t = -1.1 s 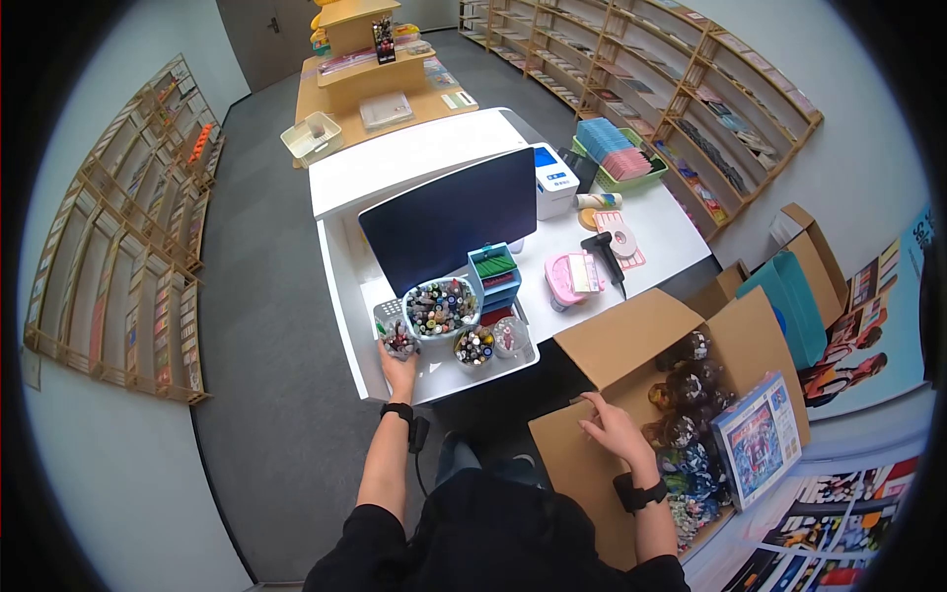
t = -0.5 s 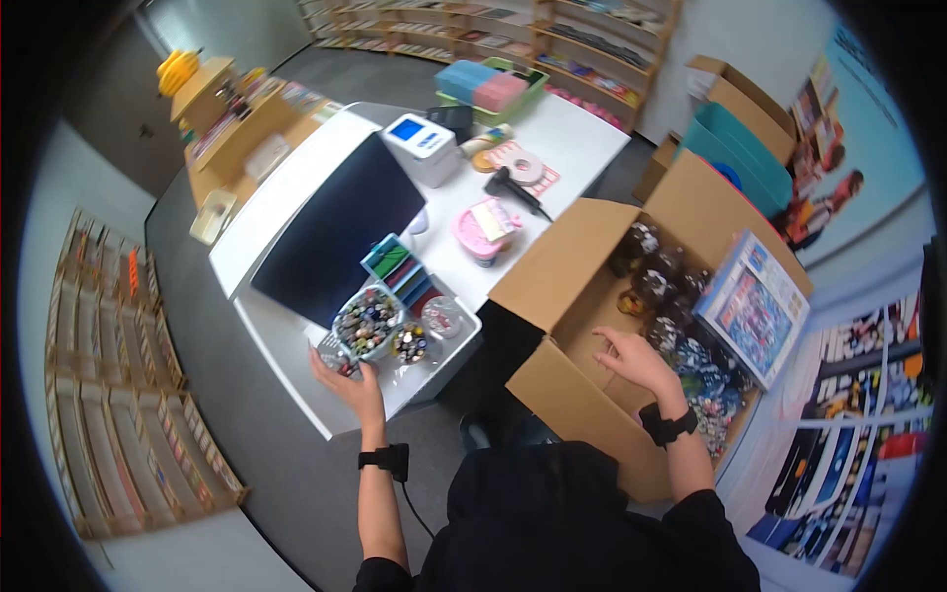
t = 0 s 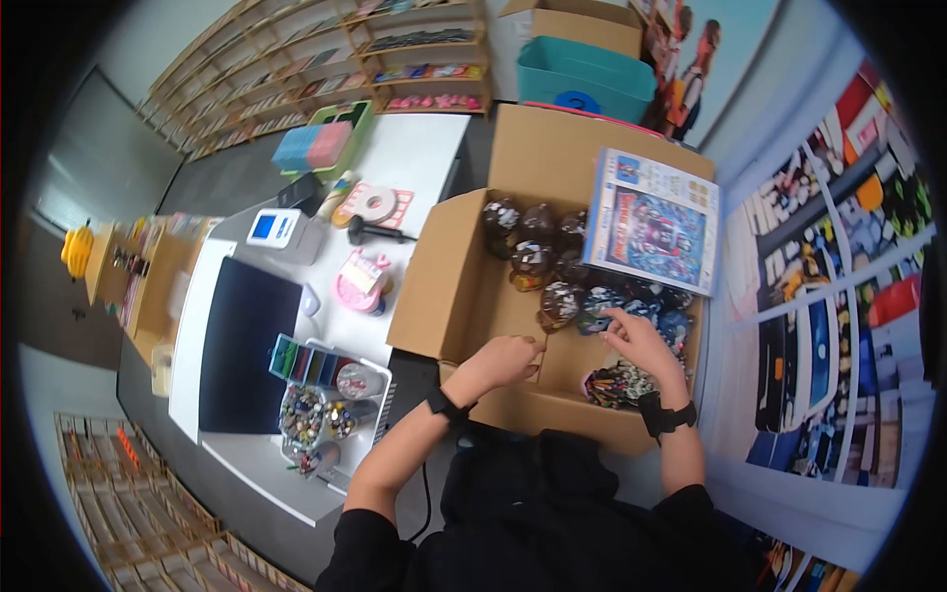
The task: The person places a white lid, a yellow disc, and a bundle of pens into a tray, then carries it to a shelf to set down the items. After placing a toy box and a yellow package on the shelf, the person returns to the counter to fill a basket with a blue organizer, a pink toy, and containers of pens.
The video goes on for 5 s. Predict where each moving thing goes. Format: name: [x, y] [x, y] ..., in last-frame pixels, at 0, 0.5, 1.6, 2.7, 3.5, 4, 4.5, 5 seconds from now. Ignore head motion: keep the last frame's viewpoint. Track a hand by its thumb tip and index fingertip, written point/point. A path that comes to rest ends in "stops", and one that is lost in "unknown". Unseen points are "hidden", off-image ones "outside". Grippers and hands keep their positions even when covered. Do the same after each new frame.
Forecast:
white plastic tray: [343, 419] [343, 419] [343, 419] [343, 419] [360, 414] [364, 422] [304, 462] [293, 565]
pink cup of colored pencils: [607, 388] [604, 387] [336, 431] [323, 466] [357, 452] [362, 462] [293, 514] outside
small clear cup of pens: [305, 459] [305, 459] [305, 459] [305, 459] [334, 458] [337, 470] [275, 508] outside
light blue basket of markers: [303, 414] [303, 414] [303, 414] [303, 414] [326, 405] [327, 417] [257, 442] [251, 550]
blue tiered pen organizer: [303, 363] [303, 363] [303, 363] [303, 363] [319, 344] [313, 351] [237, 361] [216, 496]
round clear cup of markers: [339, 419] [339, 419] [339, 419] [339, 419] [367, 403] [368, 408] [300, 445] [293, 573]
clear plastic cup: [357, 382] [357, 382] [357, 382] [357, 382] [379, 362] [380, 366] [314, 392] [300, 527]
left hand: [530, 366]/[540, 351] [580, 385]/[602, 376] [341, 426]/[344, 419] [340, 484]/[333, 477] [379, 479]/[372, 470] [388, 491]/[380, 480] [328, 547]/[317, 528] outside
right hand: [604, 336]/[604, 317] [678, 364]/[682, 348] [434, 375]/[426, 358] [351, 362]/[352, 348] [356, 349]/[360, 341] [353, 353]/[345, 349] [296, 368]/[281, 361] [272, 494]/[267, 484]

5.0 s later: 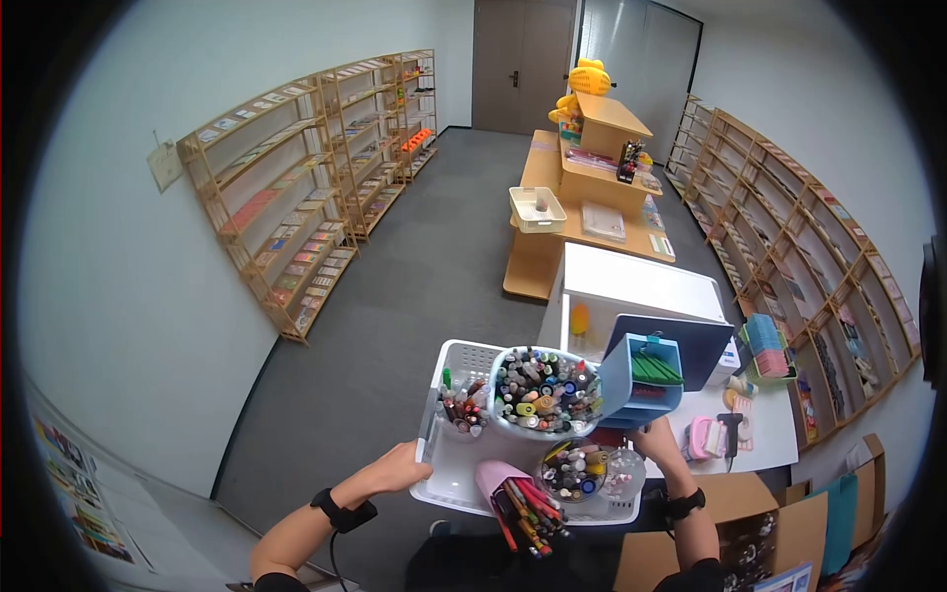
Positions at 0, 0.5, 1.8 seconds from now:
white plastic tray: [530, 444] [375, 411] [393, 206]
pink cup of colored pencils: [515, 503] [378, 456] [381, 234]
small clear cup of pens: [463, 407] [330, 394] [378, 205]
light blue basket of markers: [545, 394] [386, 372] [408, 201]
blue tiered pen organizer: [642, 380] [458, 345] [442, 198]
round clear cup of markers: [571, 469] [422, 429] [406, 227]
clear plastic cup: [620, 472] [445, 422] [418, 216]
left hand: [429, 472]/[436, 456] [314, 453]/[324, 447] [356, 225]/[360, 227]
right hand: [627, 432]/[626, 422] [474, 392]/[476, 391] [441, 225]/[444, 231]

